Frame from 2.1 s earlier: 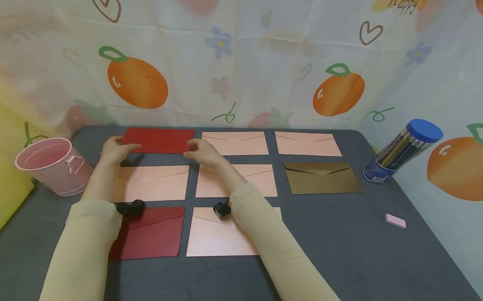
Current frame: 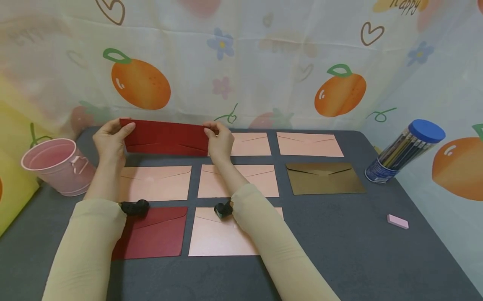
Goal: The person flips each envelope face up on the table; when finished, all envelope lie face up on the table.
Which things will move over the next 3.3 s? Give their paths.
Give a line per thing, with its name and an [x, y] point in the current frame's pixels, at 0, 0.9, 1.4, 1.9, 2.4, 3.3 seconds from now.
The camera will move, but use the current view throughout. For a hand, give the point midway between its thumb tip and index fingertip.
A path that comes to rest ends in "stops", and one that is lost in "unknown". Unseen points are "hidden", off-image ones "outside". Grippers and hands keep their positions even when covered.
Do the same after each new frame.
red envelope: [166, 138] [190, 164] [194, 180] [189, 145] [186, 143] hidden
left hand: [128, 120] [162, 156] [181, 167] [174, 149] [168, 144] unknown
right hand: [201, 126] [215, 133] [209, 136] [204, 162] [207, 155] unknown

